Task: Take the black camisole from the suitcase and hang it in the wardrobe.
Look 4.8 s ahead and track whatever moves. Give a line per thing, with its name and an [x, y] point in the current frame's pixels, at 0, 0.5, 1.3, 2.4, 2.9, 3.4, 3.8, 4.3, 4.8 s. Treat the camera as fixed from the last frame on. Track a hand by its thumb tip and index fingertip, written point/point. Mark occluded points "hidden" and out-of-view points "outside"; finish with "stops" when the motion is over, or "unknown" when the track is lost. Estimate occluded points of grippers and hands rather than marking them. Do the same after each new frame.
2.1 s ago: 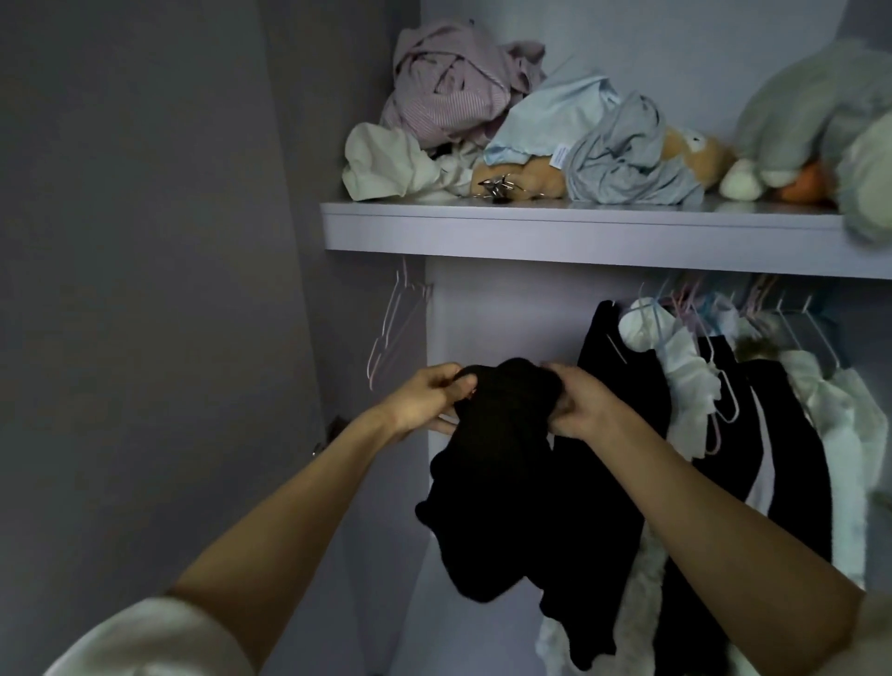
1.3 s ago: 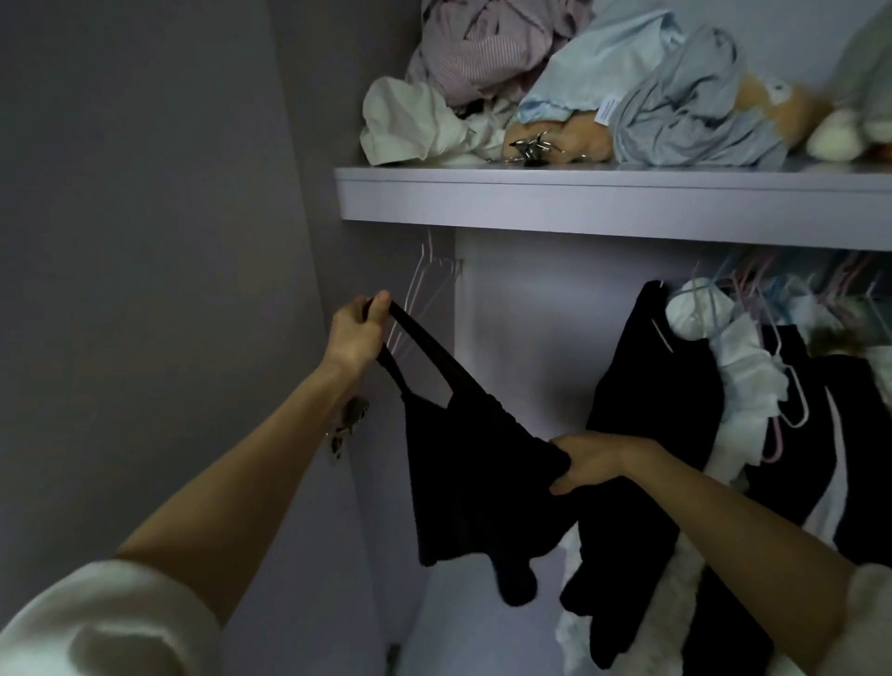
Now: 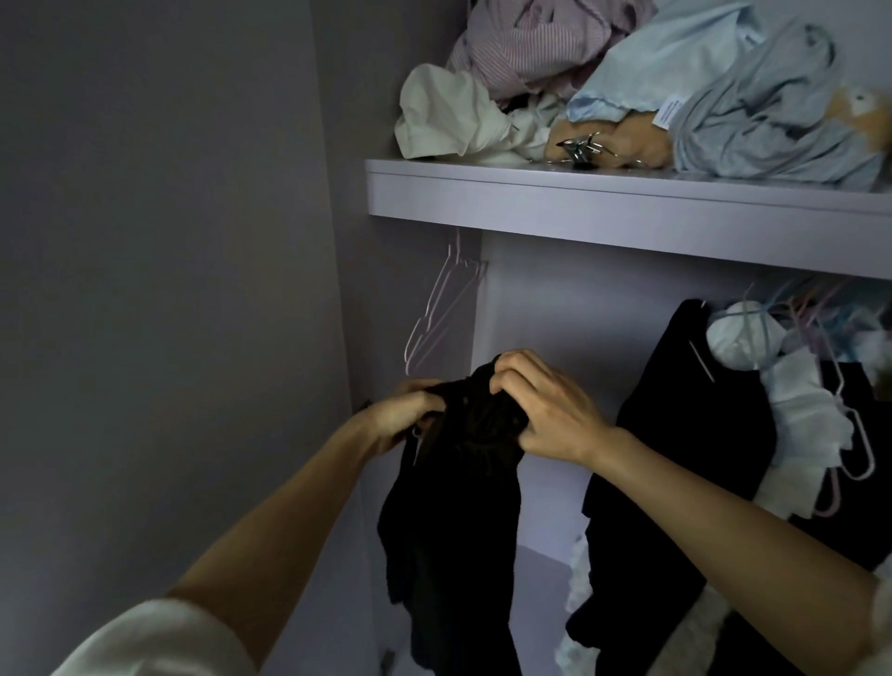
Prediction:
black camisole: [457, 523] [389, 474] [385, 502] [384, 615] [407, 533] [393, 594] [417, 534] [448, 516] [440, 528]
pink hanger: [446, 309] [446, 309] [494, 306] [584, 502] [514, 449] [485, 448] [435, 413] [502, 400] [541, 462]
left hand: [443, 411]/[459, 404] [378, 402]/[383, 392] [372, 436]/[381, 443] [398, 461]/[430, 457] [415, 440]/[435, 430] [418, 431]/[441, 425] [402, 404]/[406, 419] [363, 390]/[377, 359] [384, 374]/[399, 355]
right hand: [513, 405]/[493, 385] [449, 368]/[439, 357] [471, 355]/[463, 353] [546, 482]/[550, 506] [586, 442]/[587, 489] [509, 434]/[503, 447] [508, 402]/[487, 413] [563, 391]/[567, 407] [567, 402]/[573, 433]

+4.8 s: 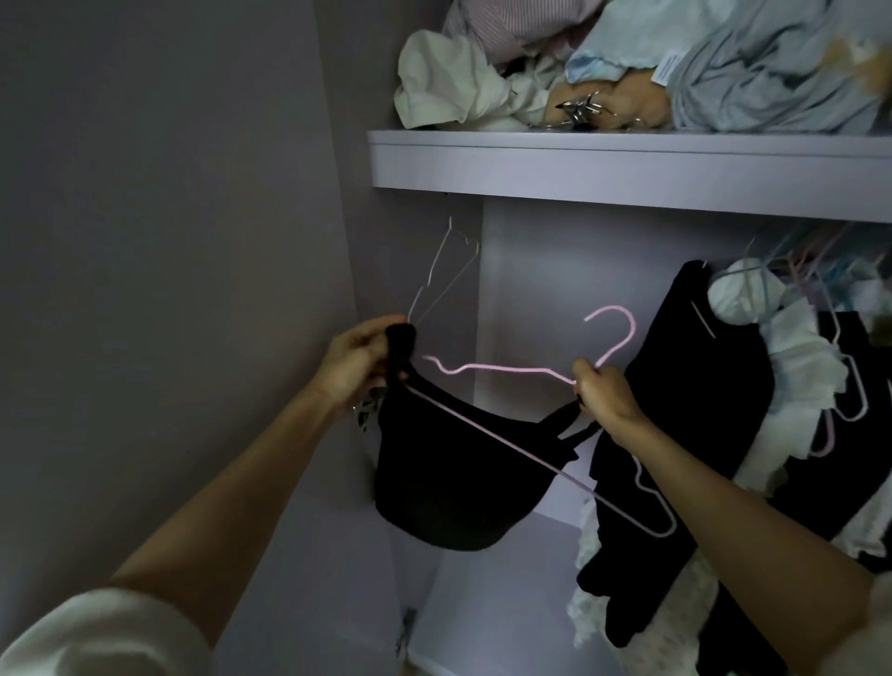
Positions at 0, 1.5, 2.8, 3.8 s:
black camisole: [457, 481] [525, 502] [603, 496] [660, 447]
pink hanger: [551, 411] [523, 388] [607, 367] [727, 334]
left hand: [397, 341]/[410, 322] [462, 353]/[458, 357] [555, 329]/[561, 283] [638, 271]/[666, 178]
right hand: [573, 361]/[580, 389] [668, 421]/[645, 401] [688, 409]/[686, 403] [752, 354]/[748, 349]

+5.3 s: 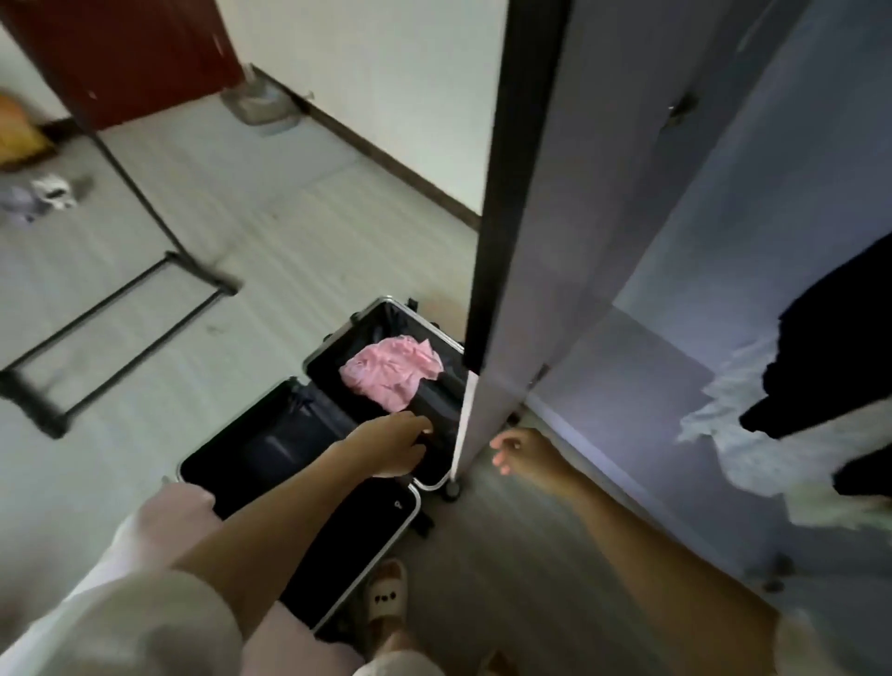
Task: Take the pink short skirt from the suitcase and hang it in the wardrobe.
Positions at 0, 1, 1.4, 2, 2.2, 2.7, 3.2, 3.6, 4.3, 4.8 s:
pink checked short skirt: [392, 369] [392, 369] [390, 371] [367, 361] [357, 352] [329, 305] [336, 291] [388, 393] [787, 405] outside
left hand: [420, 444]/[431, 424] [343, 415]/[329, 400] [350, 416]/[333, 402] [329, 389]/[330, 391] [324, 358]/[304, 343] [299, 264]/[310, 271] [249, 163]/[277, 165] [378, 302]/[387, 309] [812, 344]/[807, 314] outside
right hand: [507, 446]/[490, 453] [386, 416]/[390, 411] [389, 410]/[395, 401] [370, 348]/[363, 347] [359, 309]/[354, 305] [340, 204]/[333, 186] [298, 266]/[303, 250] [424, 348]/[440, 340] outside outside

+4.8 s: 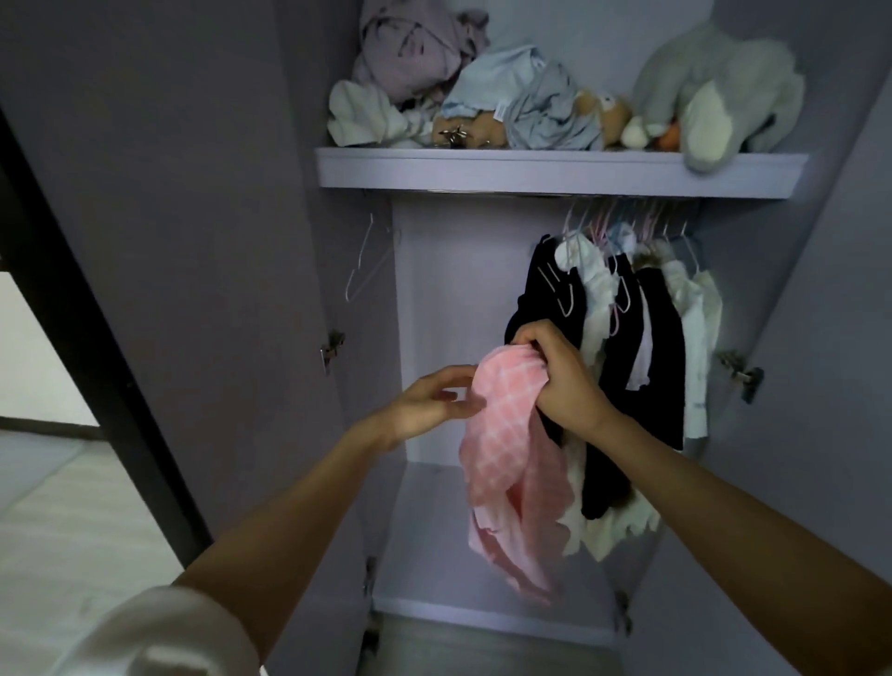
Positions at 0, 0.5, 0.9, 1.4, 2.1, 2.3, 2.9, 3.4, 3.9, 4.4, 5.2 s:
pink checked short skirt: [513, 460] [476, 486] [456, 483] [462, 482] [538, 477] [530, 439] [466, 364] [456, 395] [443, 363] [464, 368] [429, 368]
left hand: [482, 404]/[484, 374] [438, 362]/[446, 356] [427, 381]/[446, 371] [433, 442]/[449, 421] [512, 399]/[518, 391] [510, 370]/[521, 387] [418, 329]/[418, 329] [401, 363]/[398, 353] [435, 331]/[426, 339] [449, 343]/[443, 339] [383, 323]/[382, 322]
right hand: [512, 368]/[514, 353] [518, 399]/[526, 382] [525, 414]/[527, 419] [513, 361]/[506, 359] [538, 334]/[532, 329] [547, 313]/[541, 322] [527, 336]/[538, 338] [510, 323]/[520, 323] [489, 287]/[499, 280] [491, 298]/[482, 282] [476, 319]/[488, 331]

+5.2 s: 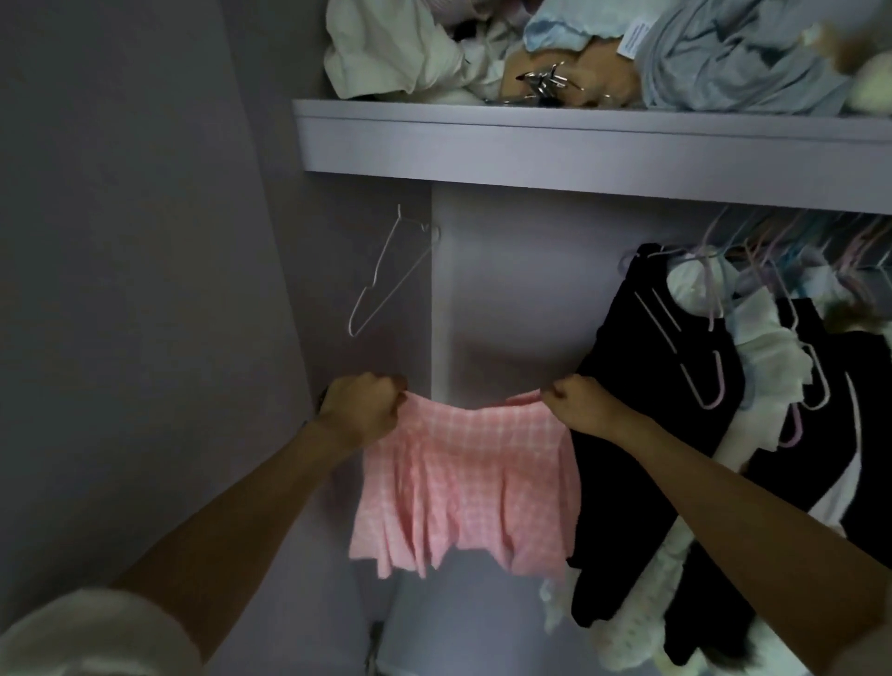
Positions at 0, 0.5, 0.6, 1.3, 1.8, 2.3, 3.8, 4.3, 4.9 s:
pink checked short skirt: [467, 485] [347, 499] [353, 502] [368, 512] [398, 594] [414, 646] [423, 580] [418, 567] [446, 541]
white wire hanger: [390, 273] [390, 273] [396, 264] [462, 281] [508, 370] [648, 485] [498, 394] [511, 372] [491, 407]
left hand: [399, 392]/[399, 386] [326, 400]/[320, 412] [324, 404]/[321, 415] [358, 399]/[362, 402] [395, 444]/[398, 452] [431, 471]/[428, 437] [421, 426]/[442, 429] [406, 381]/[420, 388] [361, 400]/[357, 388]
right hand: [547, 389]/[565, 415] [389, 306]/[380, 301] [364, 309]/[355, 318] [442, 353]/[447, 322] [494, 419]/[514, 432] [578, 459]/[589, 476] [576, 428]/[575, 462] [558, 413]/[556, 438] [578, 403]/[557, 444]

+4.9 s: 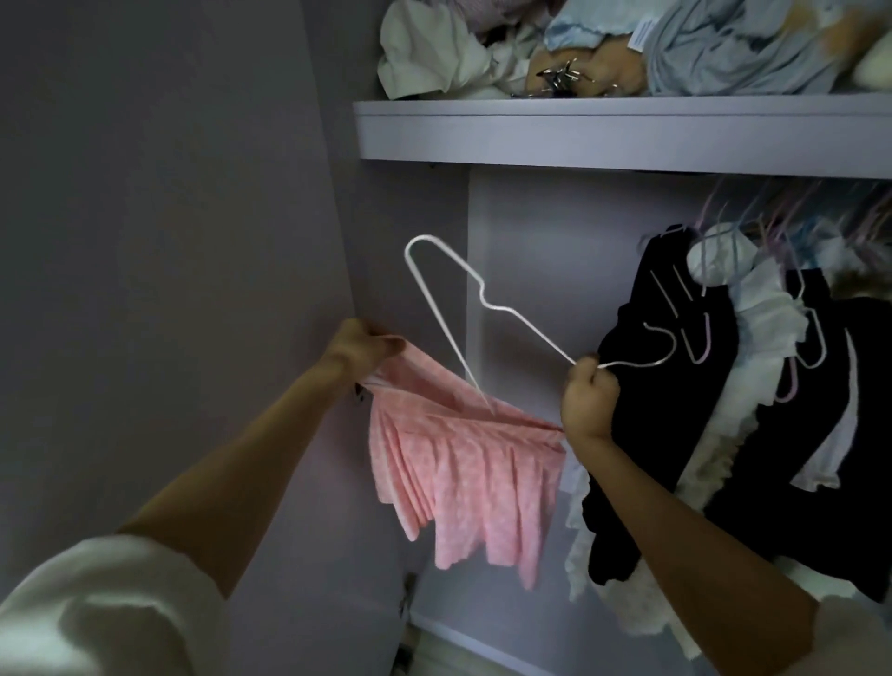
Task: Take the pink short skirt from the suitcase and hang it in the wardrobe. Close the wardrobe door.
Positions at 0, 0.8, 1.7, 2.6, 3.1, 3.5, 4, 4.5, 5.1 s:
pink checked short skirt: [467, 460] [497, 464] [502, 475] [586, 423] [640, 358] [631, 368] [643, 362] stops
white wire hanger: [509, 355] [546, 401] [520, 378] [576, 306] [658, 228] [676, 249] stops
left hand: [401, 342]/[398, 335] [398, 345]/[385, 345] [438, 364]/[439, 373] [516, 281]/[517, 226] [586, 217]/[612, 131] [594, 218]/[609, 128] [612, 223]/[625, 132] outside unknown
right hand: [582, 349]/[563, 385] [564, 372]/[571, 406] [556, 350]/[551, 358] [626, 354]/[607, 361] [687, 276]/[672, 267] [677, 301]/[670, 292] [736, 307]/[727, 298] outside unknown

